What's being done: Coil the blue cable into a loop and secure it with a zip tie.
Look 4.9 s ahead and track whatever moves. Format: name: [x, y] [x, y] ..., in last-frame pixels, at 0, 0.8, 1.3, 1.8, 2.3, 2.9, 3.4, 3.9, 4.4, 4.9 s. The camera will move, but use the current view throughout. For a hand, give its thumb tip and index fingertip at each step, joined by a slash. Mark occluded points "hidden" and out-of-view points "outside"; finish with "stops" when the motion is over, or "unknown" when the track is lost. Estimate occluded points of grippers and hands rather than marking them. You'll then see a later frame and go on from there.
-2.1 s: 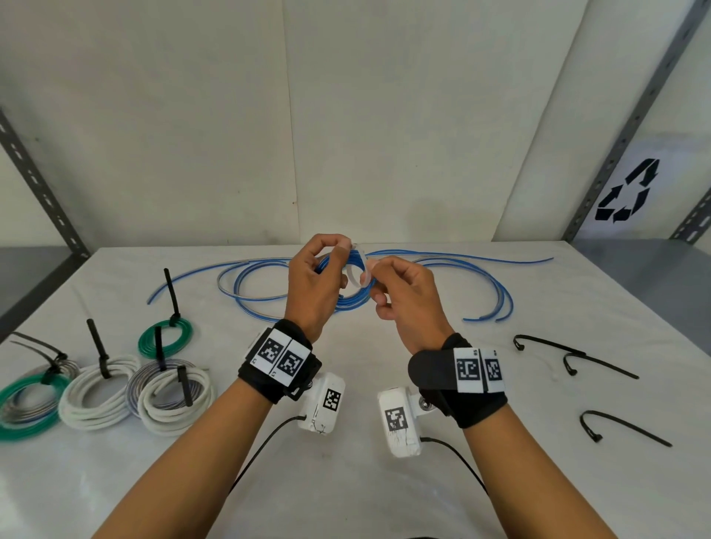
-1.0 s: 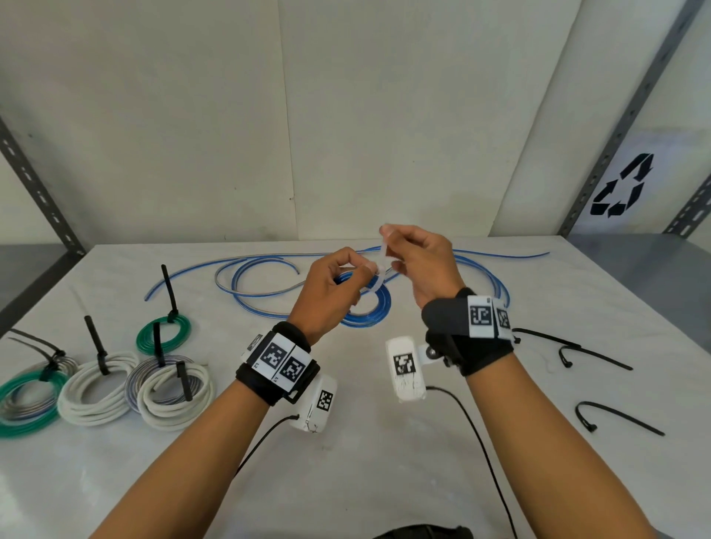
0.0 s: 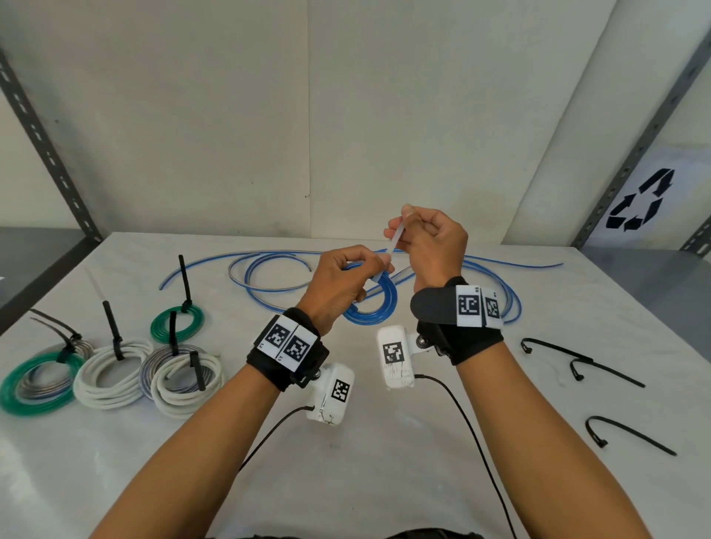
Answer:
blue-grey coiled cable: [371, 298] [328, 281] [267, 245] [185, 248] [140, 319] [155, 316] stops
white zip tie: [393, 244] [336, 256] [292, 226] [206, 229] hidden hidden hidden hidden hidden hidden
blue cable: hidden hidden hidden [340, 265] [340, 265] [340, 265] [338, 248] [346, 201] [355, 185] [336, 222]
left hand: [382, 257]/[385, 273] [335, 241]/[344, 257] [274, 211]/[273, 224] [181, 241]/[184, 249] [149, 300]/[131, 292] [287, 287]/[289, 270] [311, 242]/[303, 246] [293, 157]/[288, 185] [287, 179]/[296, 191] [291, 201]/[299, 210]
right hand: [409, 211]/[403, 214] [361, 219]/[357, 226] [293, 239]/[300, 238] [264, 348]/[276, 320] [261, 376]/[263, 336] [327, 317]/[321, 313] [331, 279]/[351, 261] [382, 263]/[385, 264] [432, 199]/[415, 198] [372, 230]/[377, 224]

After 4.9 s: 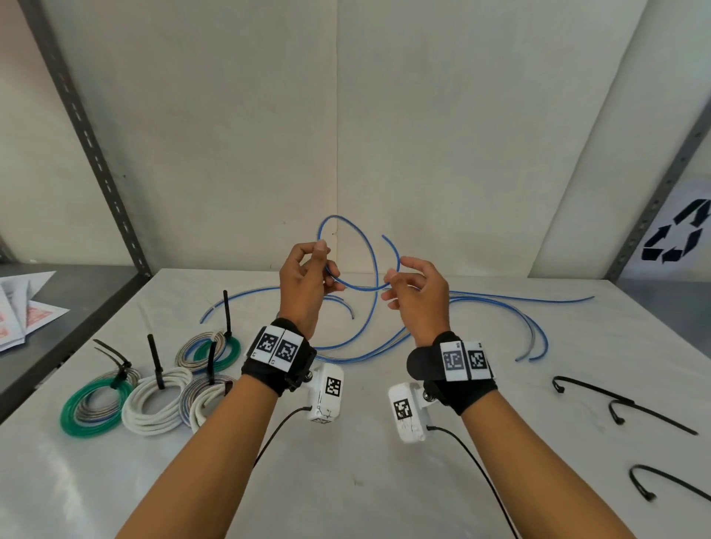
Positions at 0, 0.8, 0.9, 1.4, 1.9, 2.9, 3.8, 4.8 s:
blue cable: [361, 261] [393, 285] [390, 284] [376, 299] [371, 288] [358, 293] [358, 303] [368, 271]
left hand: [320, 243]/[327, 251] [364, 283]/[372, 279] [368, 292]/[374, 286] [363, 295]/[367, 294] [354, 281]/[360, 282] [342, 248]/[346, 284] [347, 276]/[348, 297] [347, 253]/[362, 268]
right hand: [395, 268]/[400, 262] [399, 277]/[375, 267] [392, 273]/[384, 254] [376, 281]/[377, 276] [393, 264]/[393, 264] [372, 278]/[364, 268] [371, 288]/[360, 276] [387, 269]/[391, 263]

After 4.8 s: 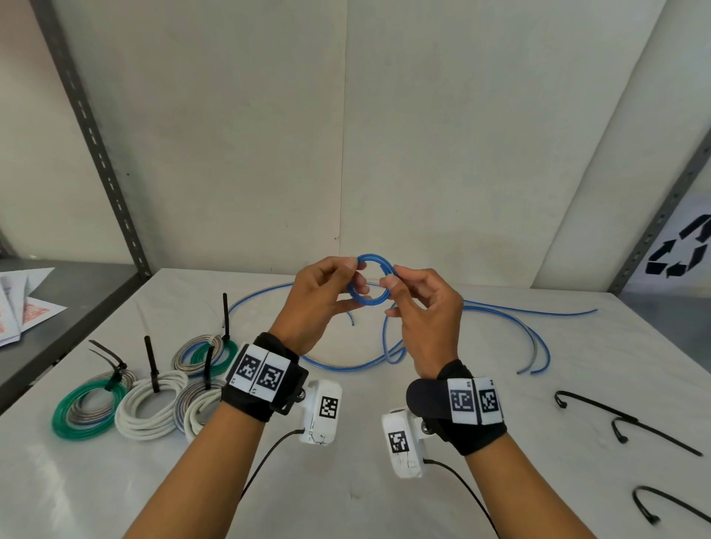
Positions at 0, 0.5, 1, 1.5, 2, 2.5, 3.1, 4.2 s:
blue cable: [372, 279] [380, 278] [375, 270] [372, 315] [357, 298] [350, 288] [364, 303] [349, 286]
left hand: [351, 260]/[366, 275] [363, 277]/[368, 271] [357, 270]/[363, 265] [368, 269]/[371, 310] [340, 261]/[342, 288] [327, 261]/[332, 287] [348, 269]/[345, 291] [324, 253]/[330, 280]
right hand: [392, 277]/[395, 271] [405, 273]/[411, 267] [404, 275]/[405, 269] [383, 298]/[370, 287] [379, 287]/[376, 279] [373, 290]/[370, 281] [390, 288]/[381, 278] [390, 285]/[389, 282]

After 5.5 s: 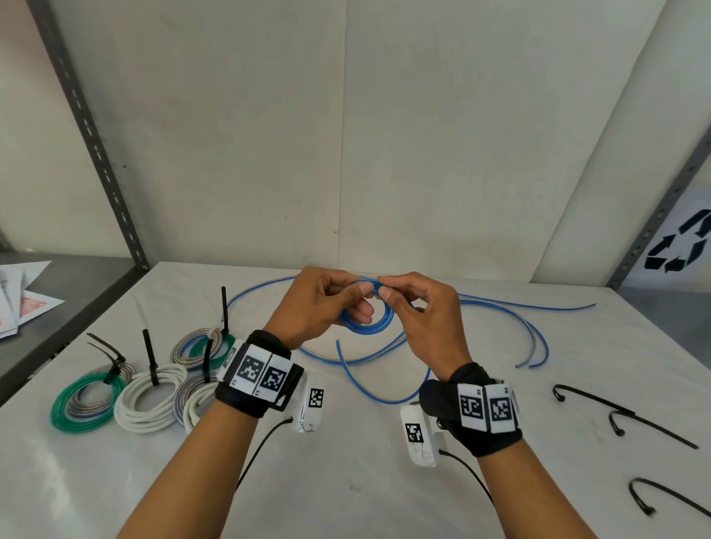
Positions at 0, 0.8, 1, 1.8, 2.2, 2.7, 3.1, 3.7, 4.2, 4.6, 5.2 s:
blue cable: [367, 308] [365, 308] [364, 300] [363, 316] [348, 296] [344, 280] [349, 279] [367, 310] [349, 277] [363, 277] [370, 314]
left hand: [366, 285]/[371, 290] [363, 289]/[367, 290] [358, 281]/[363, 281] [362, 260]/[366, 311] [335, 253]/[339, 284] [315, 249]/[329, 273] [315, 250]/[334, 275] [357, 270]/[355, 294] [323, 254]/[324, 275] [334, 256]/[341, 281] [368, 269]/[363, 304]
right hand: [386, 289]/[380, 282] [383, 296]/[385, 288] [387, 286]/[382, 277] [380, 296]/[374, 287] [388, 285]/[378, 274] [377, 286]/[373, 283] [367, 290]/[375, 278] [386, 289]/[374, 277] [375, 286]/[384, 283] [383, 281]/[395, 279] [383, 292]/[380, 286]

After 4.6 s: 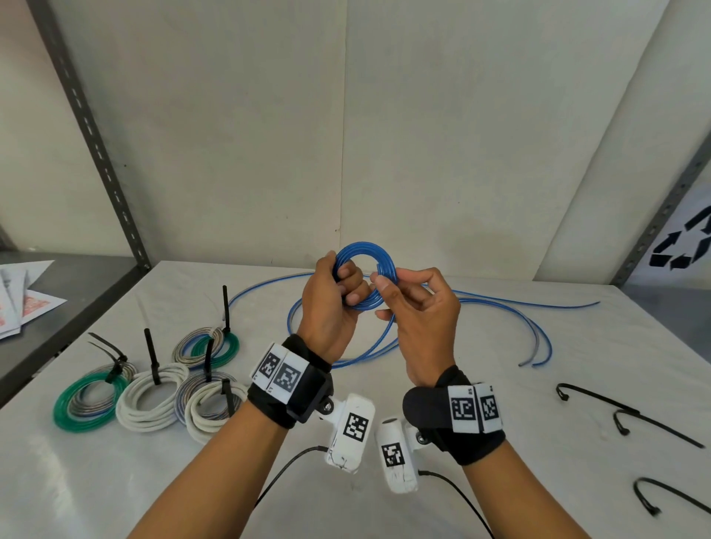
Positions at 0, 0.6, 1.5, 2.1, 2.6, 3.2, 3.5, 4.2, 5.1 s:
blue cable: [364, 276] [371, 313] [345, 272] [370, 274] [370, 308] [361, 291] [365, 288] [372, 287] [365, 309]
left hand: [335, 254]/[342, 280] [369, 268]/[365, 304] [321, 248]/[318, 274] [336, 254]/[353, 279] [364, 288]/[375, 290] [354, 272]/[363, 271] [354, 269]/[364, 269] [355, 256]/[369, 275] [362, 267]/[351, 295]
right hand: [385, 280]/[397, 278] [385, 291]/[382, 285] [378, 283]/[379, 267] [392, 281]/[400, 261] [390, 297]/[387, 279] [399, 285]/[392, 276] [395, 286]/[399, 286] [395, 284]/[401, 279] [392, 284]/[392, 283]

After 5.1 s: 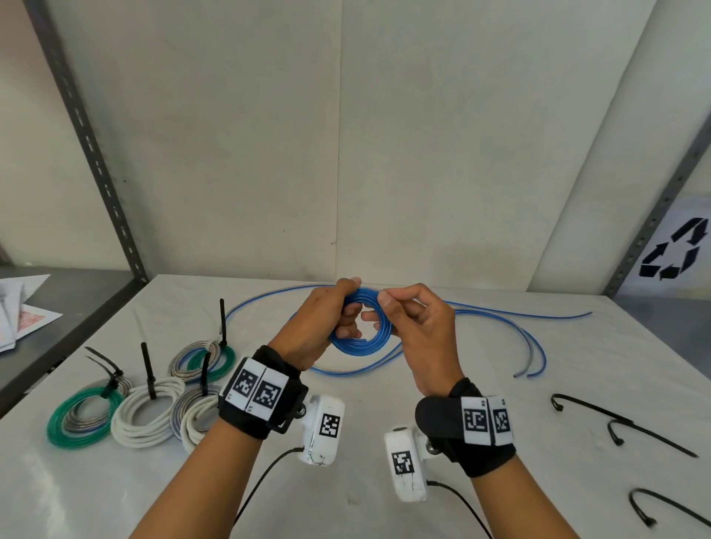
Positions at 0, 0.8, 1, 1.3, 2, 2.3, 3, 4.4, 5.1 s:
blue cable: [360, 321] [374, 335] [417, 344] [466, 384] [454, 386] [424, 358] [389, 334] [384, 322] [383, 322]
white zip tie: hidden hidden hidden hidden hidden [488, 315] [403, 307] [399, 309] [410, 313]
left hand: [356, 281]/[346, 308] [369, 288]/[377, 328] [416, 304]/[408, 331] [471, 347]/[463, 366] [456, 346]/[456, 369] [413, 322]/[414, 343] [373, 305]/[380, 327] [390, 289]/[397, 298] [393, 304]/[399, 304]
right hand: [386, 297]/[386, 296] [386, 328]/[390, 309] [425, 340]/[429, 321] [525, 383]/[523, 374] [533, 383]/[528, 385] [491, 302]/[483, 296] [414, 301]/[404, 305] [413, 314]/[407, 314] [421, 313]/[419, 306]

